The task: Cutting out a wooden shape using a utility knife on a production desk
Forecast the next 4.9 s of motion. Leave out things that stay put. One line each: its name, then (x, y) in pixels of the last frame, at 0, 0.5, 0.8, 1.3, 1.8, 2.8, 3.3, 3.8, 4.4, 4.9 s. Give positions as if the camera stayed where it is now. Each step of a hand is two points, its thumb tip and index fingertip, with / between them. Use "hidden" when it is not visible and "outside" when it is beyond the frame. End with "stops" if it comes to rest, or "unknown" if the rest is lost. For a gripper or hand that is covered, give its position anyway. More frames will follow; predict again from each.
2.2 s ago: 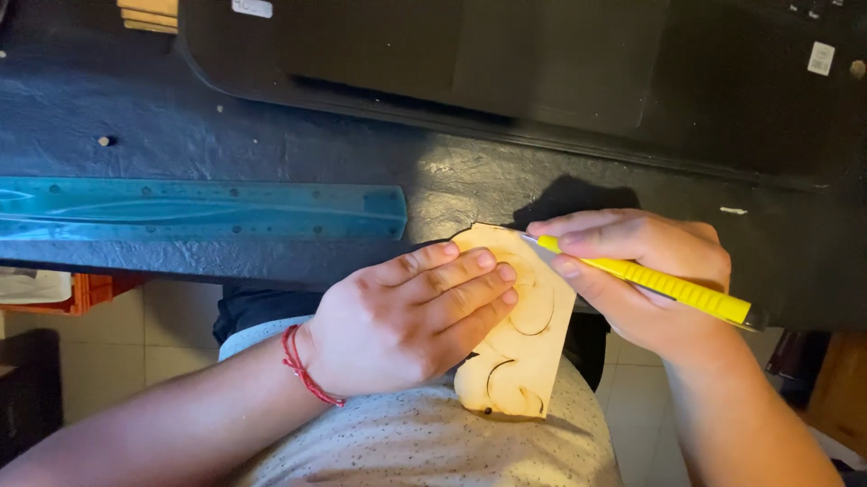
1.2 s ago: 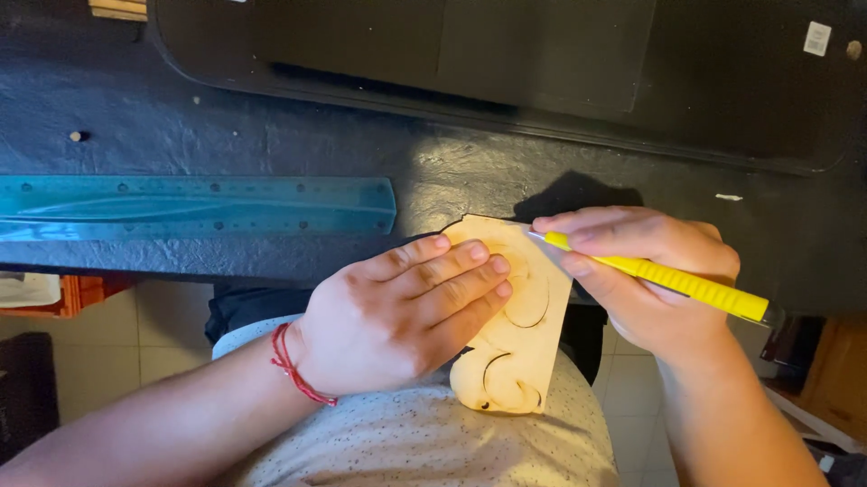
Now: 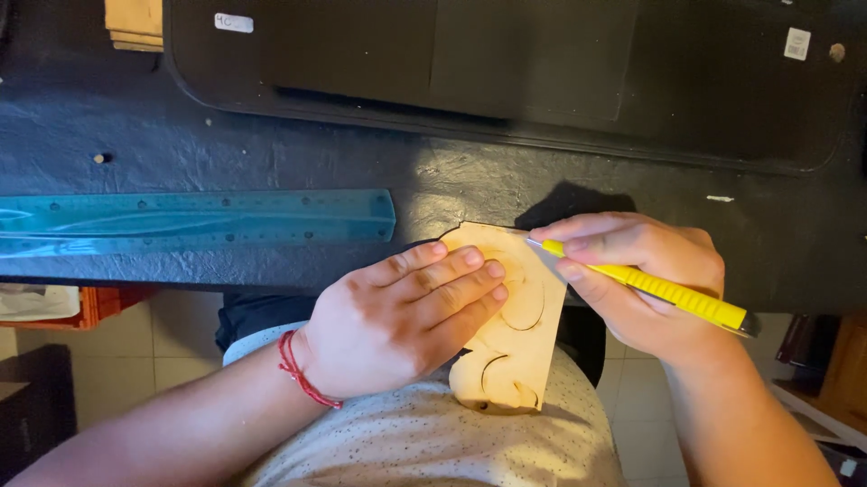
wooden letter B cutout: (504, 311) (507, 313) (521, 314) (528, 308) (531, 307) (533, 305) (532, 256) (558, 274) (516, 333) (510, 323)
yellow utility knife: (639, 281) (657, 285) (720, 282) (660, 257) (668, 258) (711, 249) (773, 231) (747, 257) (741, 327) (647, 295)
left hand: (474, 315)/(501, 296) (472, 312)/(502, 295) (486, 309)/(515, 290) (502, 313)/(535, 290) (510, 326)/(540, 288) (505, 316)/(539, 288) (497, 277)/(498, 312) (508, 305)/(517, 301) (489, 342)/(526, 320) (479, 334)/(519, 315)
right hand: (562, 265)/(572, 261) (577, 266)/(590, 258) (660, 267)/(667, 246) (583, 234)/(583, 230) (585, 237)/(586, 235) (657, 228)/(649, 213) (777, 209)/(724, 193) (807, 272)/(716, 170) (734, 318)/(673, 255) (574, 274)/(569, 269)

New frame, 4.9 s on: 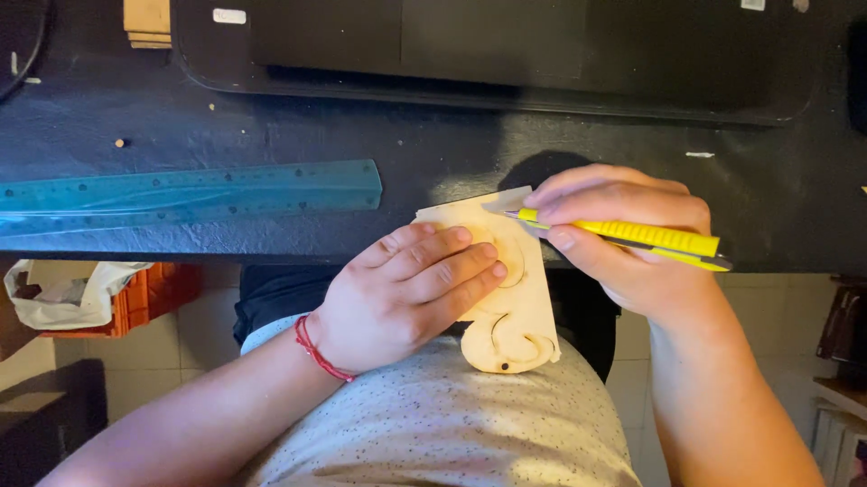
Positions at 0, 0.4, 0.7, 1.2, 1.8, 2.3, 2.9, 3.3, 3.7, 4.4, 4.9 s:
wooden letter B cutout: (493, 279) (486, 277) (486, 276) (485, 276) (488, 275) (489, 276) (487, 276) (489, 276) (493, 275) (552, 362) (543, 444)
yellow utility knife: (616, 235) (597, 218) (598, 222) (601, 224) (599, 220) (596, 219) (600, 222) (604, 229) (604, 242) (728, 347) (739, 449)
left hand: (464, 291)/(501, 271) (465, 287)/(498, 271) (463, 284)/(498, 269) (461, 285)/(498, 270) (460, 286)/(498, 270) (462, 285)/(498, 270) (459, 290)/(498, 271) (460, 286)/(498, 270) (461, 285)/(501, 271) (518, 392)/(564, 413) outside/(547, 405)
right hand: (547, 222)/(542, 218) (527, 217)/(530, 205) (529, 222)/(527, 211) (541, 221)/(538, 213) (544, 234)/(540, 219) (538, 233)/(531, 216) (542, 232)/(535, 221) (547, 232)/(542, 224) (555, 248)/(548, 228) (643, 355)/(589, 311) (630, 438)/(611, 417)

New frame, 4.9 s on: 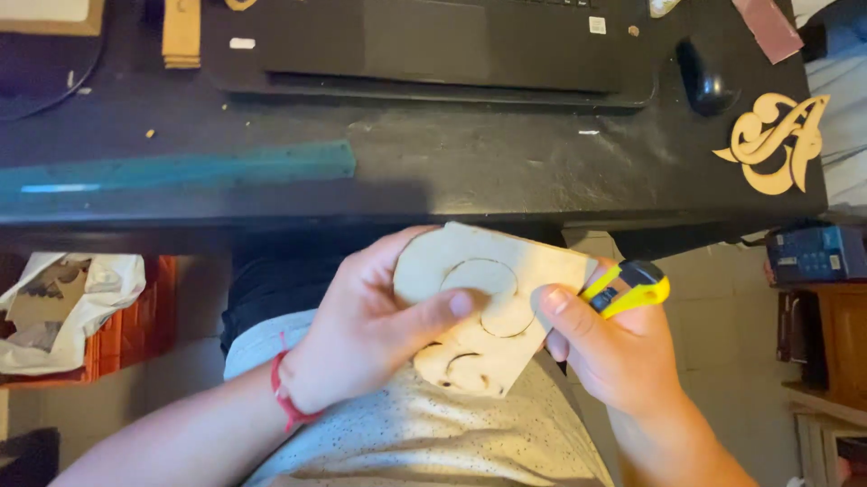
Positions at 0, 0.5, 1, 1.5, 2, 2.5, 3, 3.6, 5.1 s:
wooden letter B cutout: (485, 304) (500, 398) (507, 400) (499, 422) (500, 450) (495, 470) (482, 473) (473, 459) (473, 486)
yellow utility knife: (623, 289) (657, 406) (659, 407) (643, 456) outside outside outside outside outside
left hand: (471, 314)/(479, 258) (480, 409)/(495, 373) (494, 408)/(499, 373) (491, 415)/(475, 391) (489, 453)/(499, 419) (480, 473)/(482, 453) outside/(466, 453) (461, 462)/(460, 450) (473, 450)/(468, 453)
right hand: (549, 298)/(541, 300) (573, 389)/(557, 385) (586, 389)/(573, 386) (556, 408)/(552, 410) (552, 425)/(556, 436) (532, 448)/(549, 471) (525, 448)/(540, 464) (518, 437)/(520, 418) (538, 459)/(577, 477)

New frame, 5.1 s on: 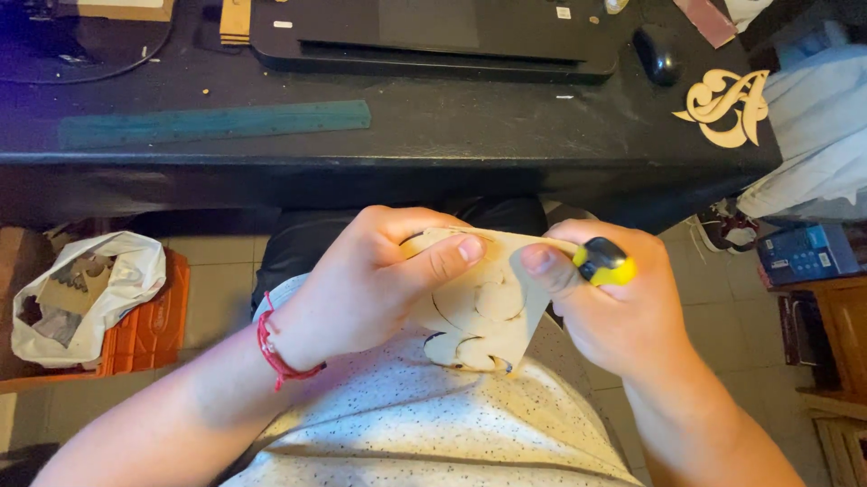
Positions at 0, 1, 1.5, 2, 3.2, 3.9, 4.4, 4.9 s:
wooden letter B cutout: (481, 295) (477, 291) (444, 210) (490, 148) (477, 232) (489, 195) (501, 192) (486, 195)
yellow utility knife: (603, 264) (598, 223) (503, 106) hidden (531, 119) stops
left hand: (479, 246)/(475, 275) (470, 267)/(489, 244) (363, 173)/(386, 150) (466, 231)/(455, 195) (465, 268)/(458, 276) (460, 258)/(458, 270) (488, 294)/(467, 323) (486, 292)/(458, 325)
right hand: (531, 249)/(567, 295) (549, 234)/(526, 260) (493, 125)/(496, 83) (503, 229)/(491, 168) (515, 240)/(498, 243) (481, 286)/(473, 261) (493, 281)/(483, 267) (523, 246)/(497, 254)

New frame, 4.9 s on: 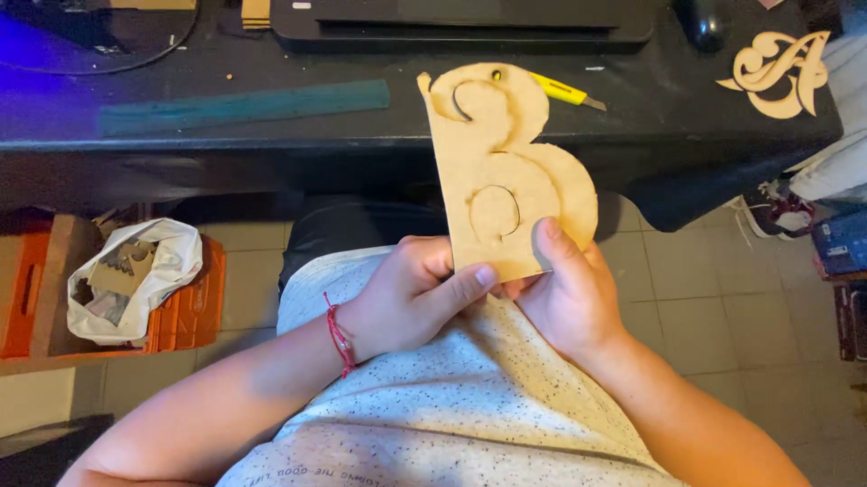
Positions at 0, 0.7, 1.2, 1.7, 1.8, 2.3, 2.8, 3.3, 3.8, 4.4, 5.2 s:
wooden letter B cutout: (505, 176) (485, 180) (429, 219) (476, 259) (472, 260) (476, 280) (476, 281) (477, 281) (479, 283) (478, 288) (481, 293)
yellow utility knife: (555, 89) (555, 89) (555, 89) (456, 126) (474, 101) (545, 359) (523, 355) (529, 345) (543, 345) (536, 359) (551, 370)
left hand: (503, 276)/(473, 310) (497, 259)/(492, 289) (410, 222)/(453, 219) (447, 245)/(498, 257) (451, 248)/(492, 257) (466, 266)/(474, 275) (477, 246)/(500, 269) (474, 248)/(495, 266) (478, 251)/(490, 273) (478, 254)/(486, 277) (481, 256)/(479, 290)
right hand: (545, 230)/(518, 238) (520, 226)/(497, 233) (559, 113)/(576, 77) (586, 122)/(588, 111) (605, 112)/(611, 94) (484, 341)/(482, 337) (470, 337)/(481, 300) (468, 336)/(469, 308) (469, 338)/(478, 306) (460, 343)/(466, 320) (470, 350)/(477, 330)

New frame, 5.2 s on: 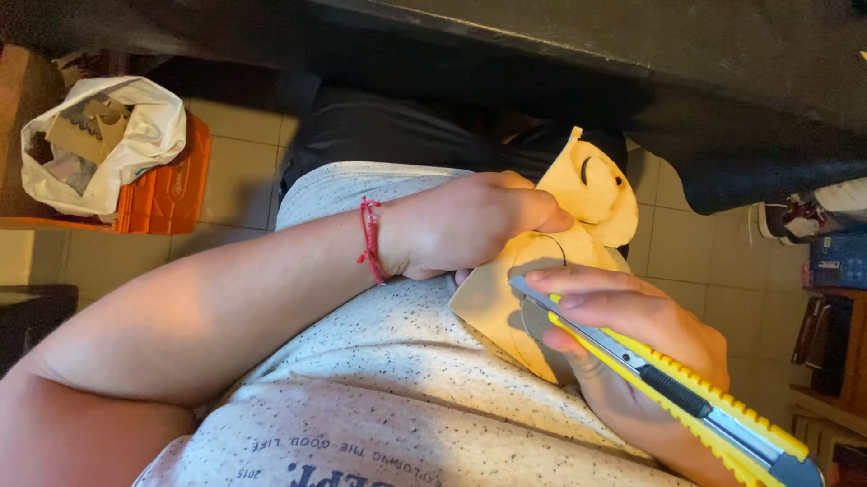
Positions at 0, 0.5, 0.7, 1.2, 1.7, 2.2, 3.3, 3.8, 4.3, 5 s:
wooden letter B cutout: (555, 257) (557, 260) (553, 257) (554, 256) (551, 260) (554, 264) (559, 272) stops
yellow utility knife: (657, 380) (669, 384) (665, 374) (658, 374) (647, 387) (644, 395) (640, 418) (640, 425) (638, 430) (651, 438)
left hand: (568, 213)/(552, 253) (571, 216)/(561, 248) (568, 215)/(555, 245) (567, 216)/(557, 243) (565, 223)/(544, 251) (569, 227)/(547, 255) (573, 233)/(538, 261) (574, 237)/(536, 259) (577, 240)/(539, 265) (581, 243)/(546, 270)
right hand: (548, 331)/(569, 311) (564, 345)/(577, 320) (561, 335)/(579, 310) (552, 332)/(573, 308) (540, 338)/(563, 319) (542, 353)/(564, 331) (528, 376)/(559, 351) (539, 405)/(561, 367) (542, 408)/(556, 375) (560, 413)/(566, 387)

